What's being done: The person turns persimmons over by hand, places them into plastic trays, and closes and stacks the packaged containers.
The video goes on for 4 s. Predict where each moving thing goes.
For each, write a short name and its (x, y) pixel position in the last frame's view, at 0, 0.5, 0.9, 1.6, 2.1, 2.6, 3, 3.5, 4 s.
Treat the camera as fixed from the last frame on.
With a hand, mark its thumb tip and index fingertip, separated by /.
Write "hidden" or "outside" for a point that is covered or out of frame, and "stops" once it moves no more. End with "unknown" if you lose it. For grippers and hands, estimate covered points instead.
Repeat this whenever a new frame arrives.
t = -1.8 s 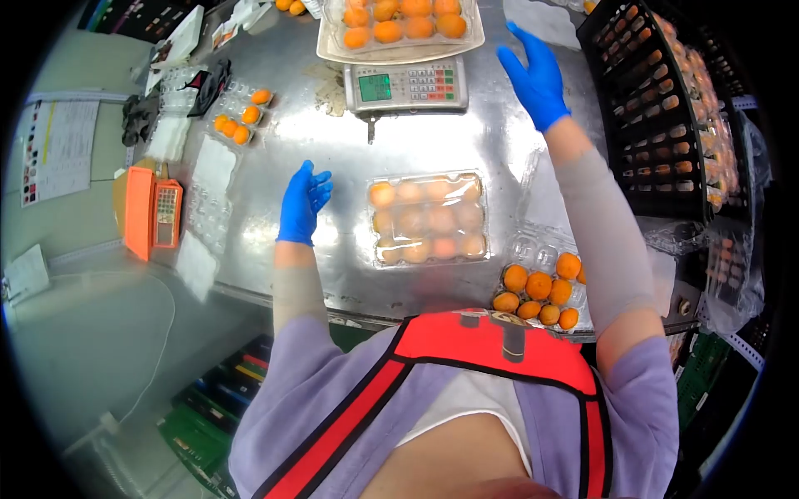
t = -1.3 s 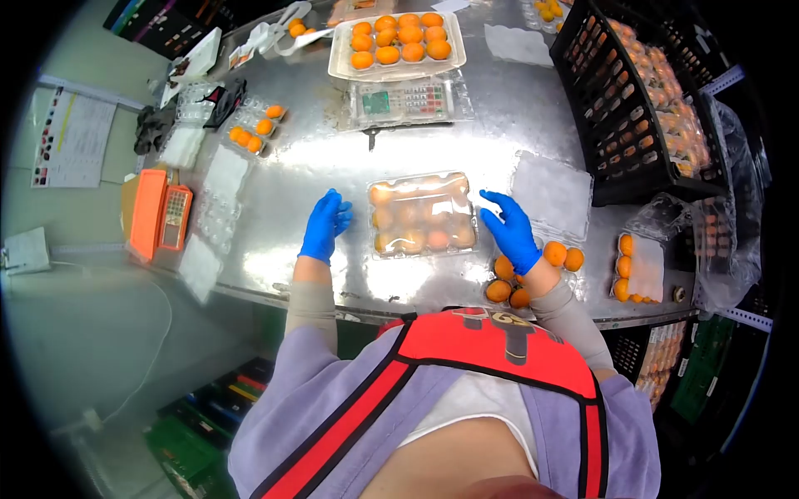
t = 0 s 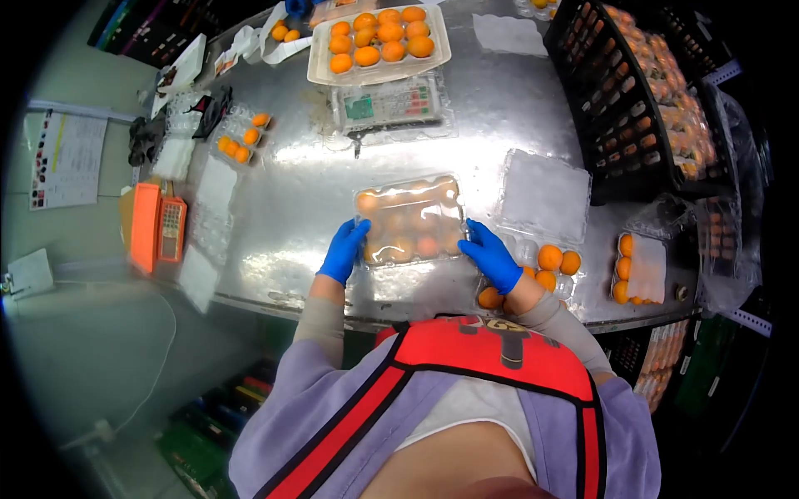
closed clear pack of persimmons: (411, 222) (441, 187) (501, 128) (518, 101) stops
empty open clear clamshell: (205, 259) (205, 259) (205, 259) (205, 259) (219, 251) (380, 224) (389, 206) (403, 202) (403, 202)
left hand: (367, 223)/(367, 222) (401, 201)/(407, 195) (477, 144)/(479, 138) (291, 192)/(274, 189) (270, 234)/(260, 227) (443, 290)/(442, 261) (427, 245)/(423, 218) (386, 170)/(386, 154) (345, 213)/(326, 194)
right hand: (461, 244)/(467, 222) (503, 179)/(491, 177) (561, 142)/(554, 138) (530, 187)/(522, 173) (522, 210)/(511, 195) (482, 235)/(478, 216) (480, 248)/(482, 225) (507, 257)/(502, 236) (500, 253)/(489, 236)

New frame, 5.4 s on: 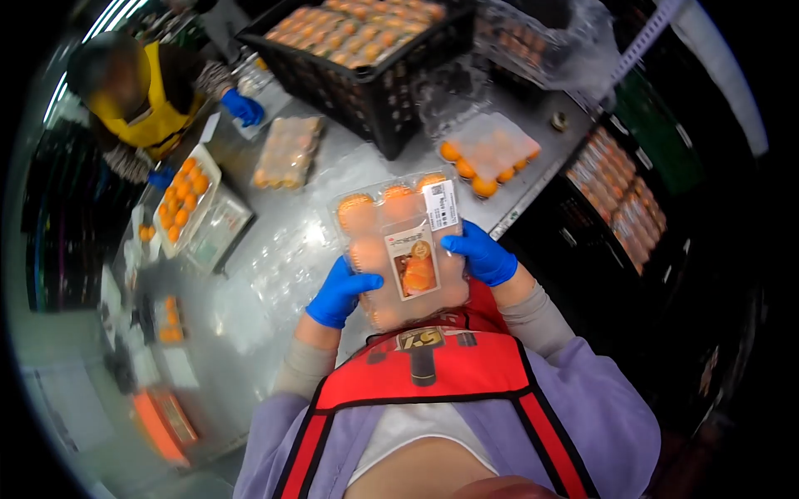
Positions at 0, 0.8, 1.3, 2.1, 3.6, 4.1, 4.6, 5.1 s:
labelled clear pack of persimmons: (402, 249) (687, 254) (671, 267) hidden hidden hidden hidden hidden
left hand: (376, 280)/(383, 241) (341, 246)/(337, 225) (444, 303)/(462, 279) (482, 277)/(491, 265) (366, 300)/(353, 277) (357, 295)/(342, 272) (355, 259)/(341, 233) (375, 233)/(365, 216)
right hand: (447, 239)/(426, 220) (681, 259)/(691, 264) (668, 268)/(675, 268) (655, 281)/(656, 283) (463, 220)/(463, 214) (431, 236)/(433, 240) (429, 222)/(429, 226) (435, 222)/(433, 220)

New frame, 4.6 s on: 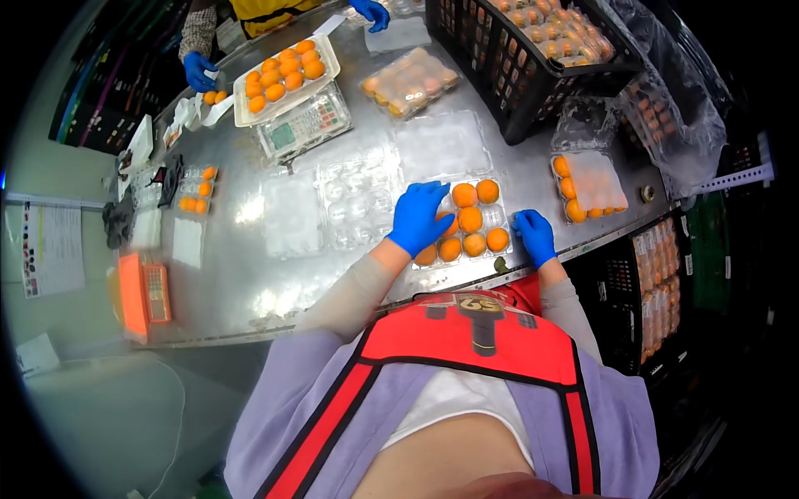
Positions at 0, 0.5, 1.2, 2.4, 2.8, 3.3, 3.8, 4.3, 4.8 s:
persimmon with green calyx: (464, 195) (468, 193) (454, 163) (435, 148) (442, 149) (458, 188) stops
large orange persimmon: (447, 223) (447, 223) (447, 223) (447, 223) (447, 223) (450, 226) (453, 211) (448, 183) (446, 174)
left hand: (450, 216)/(450, 186) (473, 202)/(469, 181) (452, 178)/(438, 135) (436, 153)/(433, 131) (421, 136)/(427, 126) (445, 236)/(445, 203) (444, 224)/(447, 188) (437, 203)/(428, 143) (415, 182)/(431, 142)
right hand: (517, 217)/(513, 219) (521, 219)/(518, 217) (467, 166)/(466, 136) (444, 162)/(450, 129) (450, 158)/(456, 136) (455, 188)/(469, 178) (473, 178)/(478, 170) (447, 181)/(436, 159) (435, 195)/(451, 126)

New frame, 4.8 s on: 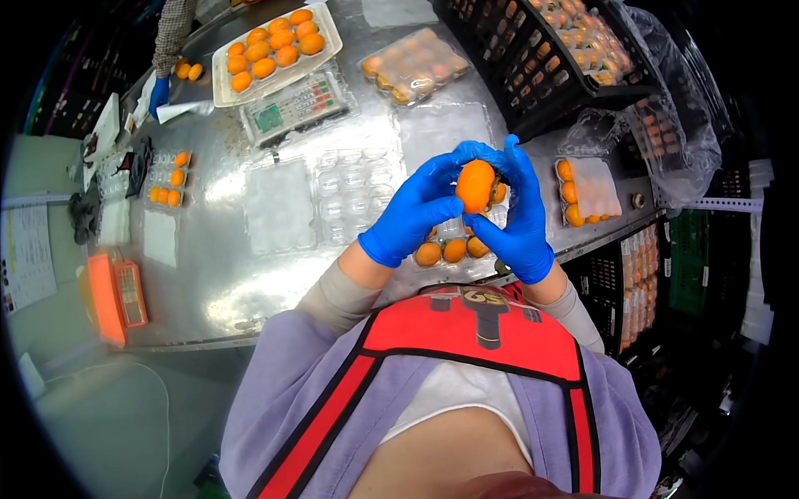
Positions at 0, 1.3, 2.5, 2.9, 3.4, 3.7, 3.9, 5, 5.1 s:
large orange persimmon: (474, 186) (465, 177) (467, 207) (452, 221) stops
round orange persimmon: (428, 254) (428, 254) (428, 254) (428, 254) (430, 254) (449, 207) (457, 197) (452, 186) (450, 184)
left hand: (461, 206)/(467, 153) (475, 205)/(461, 142) (419, 238)/(418, 208) (421, 236)/(424, 212) (428, 258)/(436, 236) (448, 235)/(449, 184) (459, 226)/(455, 166) (450, 210)/(443, 138) (449, 212)/(431, 132)
right hand: (471, 215)/(502, 145) (500, 160)/(467, 161) (465, 220)/(473, 194) (456, 232)/(458, 206) (474, 217)/(480, 194) (483, 196)/(475, 175) (484, 197)/(454, 175) (459, 219)/(494, 144) (465, 216)/(498, 140)

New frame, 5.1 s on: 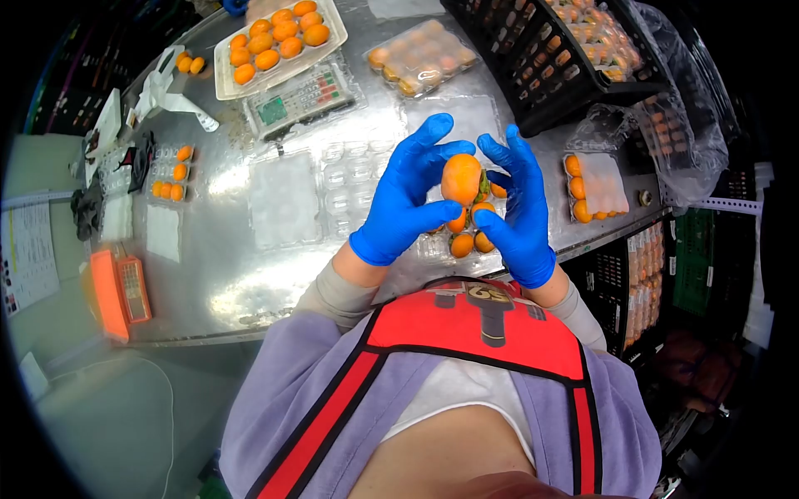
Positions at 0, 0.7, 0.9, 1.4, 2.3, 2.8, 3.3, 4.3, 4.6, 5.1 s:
round orange persimmon: (462, 180) (470, 181) (474, 181) (486, 180) (456, 170) (464, 171) (388, 146) (244, 88) (259, 62) (258, 43)
left hand: (460, 208)/(441, 125) (476, 210)/(459, 134) (480, 214)/(460, 132) (475, 219)/(449, 130) (461, 199)/(444, 141) (460, 202)/(442, 136) (401, 171)/(370, 114) (257, 95)/(234, 71) (265, 74)/(253, 46) (271, 56)/(254, 49)
right hand: (476, 213)/(511, 135) (501, 183)/(449, 168) (506, 184)/(454, 165) (479, 209)/(510, 137) (467, 194)/(474, 142) (494, 181)/(467, 138) (447, 184)/(442, 140) (448, 198)/(434, 173) stops

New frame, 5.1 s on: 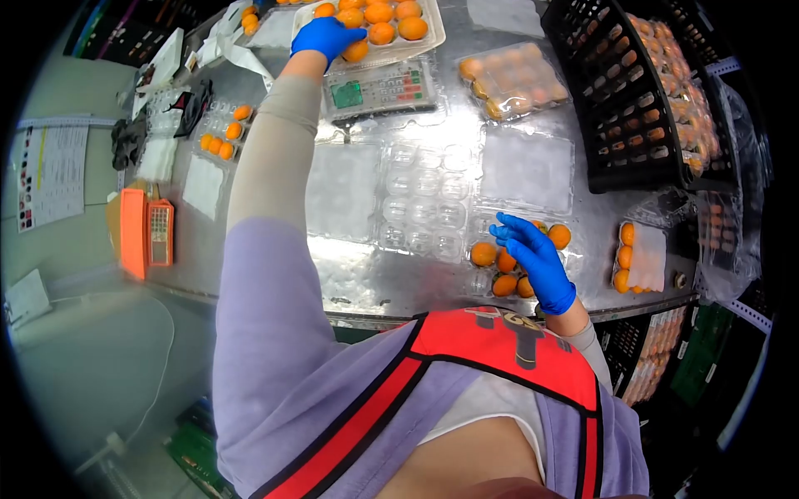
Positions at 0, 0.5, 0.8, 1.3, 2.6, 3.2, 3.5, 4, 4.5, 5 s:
large orange persimmon: (506, 259) (506, 259) (506, 259) (494, 244) hidden (508, 243) (504, 250) (508, 249) (490, 236) (248, 129)
oval orange persimmon: (355, 51) (359, 50) (352, 68) (396, 98) (343, 36) (354, 41) stops
left hand: (360, 37)/(341, 25) (366, 38)/(340, 19) (341, 19)/(328, 6) (473, 229)/(482, 176) (352, 46)/(334, 24) (326, 75)/(313, 53) (453, 252)/(457, 217) (500, 268)/(508, 235) (488, 259)/(488, 217) (263, 135)/(234, 126)
right hand: (511, 247)/(503, 219) (515, 252)/(507, 224) (517, 253)/(508, 227) (508, 234)/(477, 216) unknown

